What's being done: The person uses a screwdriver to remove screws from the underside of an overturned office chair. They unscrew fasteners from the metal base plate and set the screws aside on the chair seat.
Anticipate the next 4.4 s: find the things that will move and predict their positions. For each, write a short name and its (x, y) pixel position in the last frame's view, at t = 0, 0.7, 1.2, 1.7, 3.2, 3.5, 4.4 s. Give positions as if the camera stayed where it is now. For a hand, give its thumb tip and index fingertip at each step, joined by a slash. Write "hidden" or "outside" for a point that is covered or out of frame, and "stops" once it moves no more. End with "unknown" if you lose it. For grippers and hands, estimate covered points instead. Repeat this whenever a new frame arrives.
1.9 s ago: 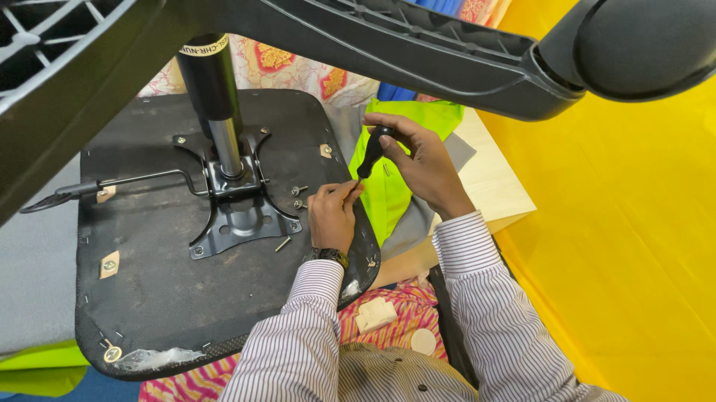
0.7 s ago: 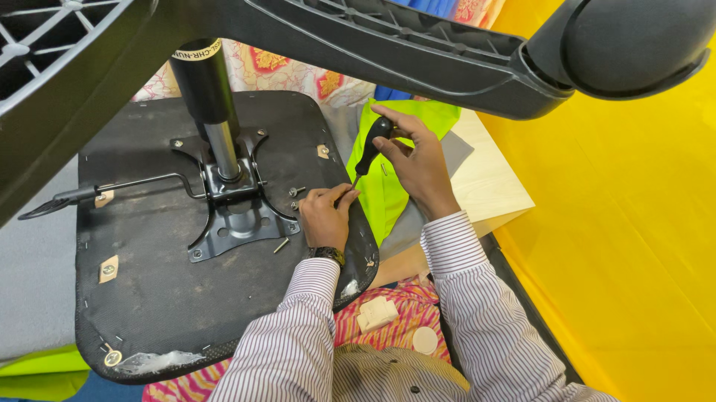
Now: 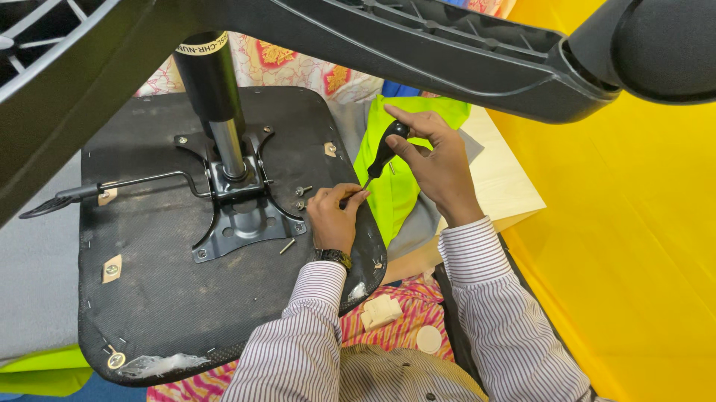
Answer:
right hand: (390, 142)/(389, 111) (386, 152)/(390, 115) (382, 146)/(384, 115) (389, 148)/(393, 112) (387, 146)/(388, 114) (389, 142)/(391, 110) (396, 142)/(403, 113)

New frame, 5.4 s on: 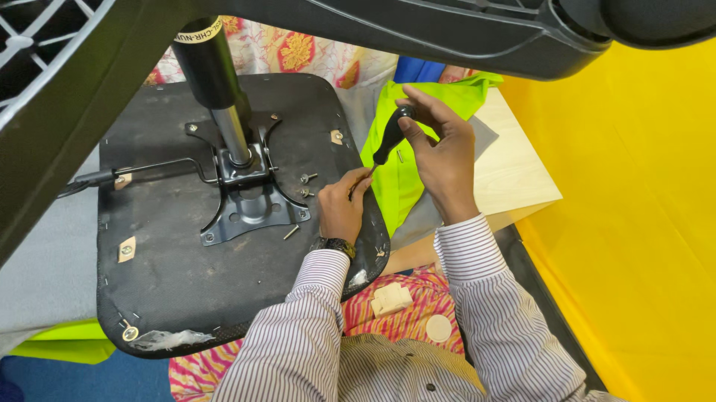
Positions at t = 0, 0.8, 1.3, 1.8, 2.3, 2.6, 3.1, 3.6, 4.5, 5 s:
black-handled screwdriver: (385, 148) (378, 147) (379, 146) (375, 147) (382, 148) (380, 148) (376, 150) (372, 151) (379, 150) (434, 142)
right hand: (398, 123)/(404, 91) (387, 124)/(390, 99) (392, 123)/(389, 97) (388, 130)/(386, 109) (392, 122)/(400, 107) (390, 125)/(389, 100) (385, 117)/(384, 96) (388, 121)/(378, 102) (382, 127)/(389, 93) (458, 113)/(464, 88)

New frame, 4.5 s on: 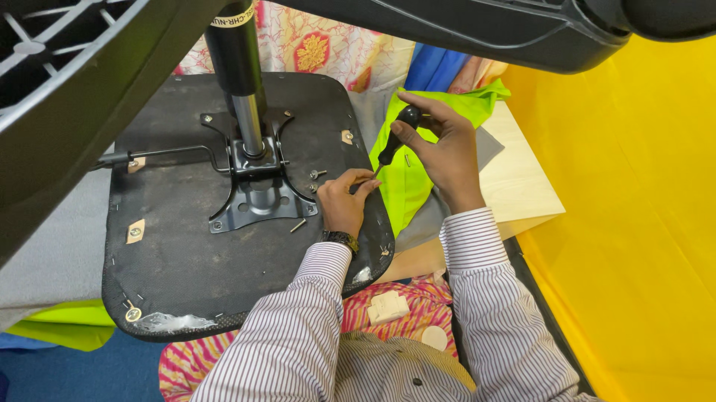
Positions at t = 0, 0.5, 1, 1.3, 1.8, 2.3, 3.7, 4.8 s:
black-handled screwdriver: (390, 148) (442, 145) (457, 165) (457, 165) (462, 162) (462, 160) (412, 228) (366, 209)
left hand: (376, 179)/(369, 175) (372, 189)/(367, 181) (375, 189)/(371, 186) (379, 187)/(366, 185) (384, 186)/(367, 182) (381, 189)/(370, 178) (376, 187)/(367, 175) (346, 203)/(344, 192)
right hand: (394, 126)/(403, 94) (468, 117)/(474, 95) (478, 132)/(479, 112) (478, 132)/(479, 112) (483, 126)/(484, 109) (479, 125)/(481, 107) (391, 187)/(389, 189) (354, 209)/(357, 198)

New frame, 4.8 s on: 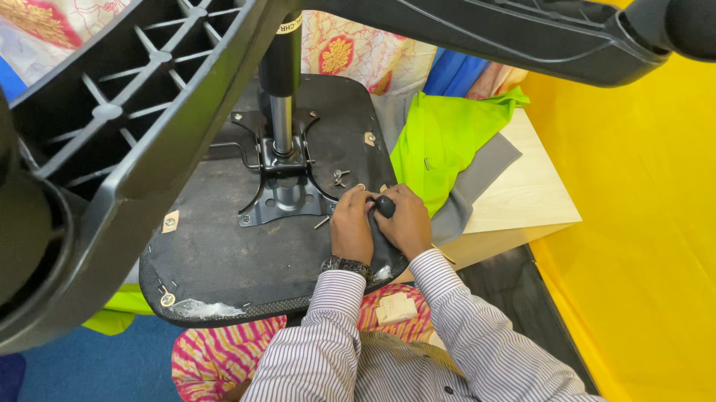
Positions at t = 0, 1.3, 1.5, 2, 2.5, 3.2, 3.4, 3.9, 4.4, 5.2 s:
black-handled screwdriver: (387, 209) (456, 159) (456, 155) (430, 122) (419, 98) (402, 86) (401, 87) (402, 90) (402, 85) (395, 84)
left hand: (370, 202)/(368, 191) (342, 203)/(343, 182) (349, 197)/(341, 173) (359, 194)/(360, 164) (373, 141)/(376, 117) (382, 118)/(383, 116) (382, 118)/(384, 116) (374, 125)/(382, 114) (387, 115)/(388, 102) (379, 112)/(386, 106)
right hand: (375, 208)/(378, 197) (485, 125)/(484, 131) (487, 120)/(487, 125) (455, 102)/(461, 95) (437, 75)/(443, 68) (410, 62)/(420, 54) (410, 61)/(419, 53) (409, 65)/(415, 49) (410, 67)/(410, 39) (399, 72)/(401, 36)

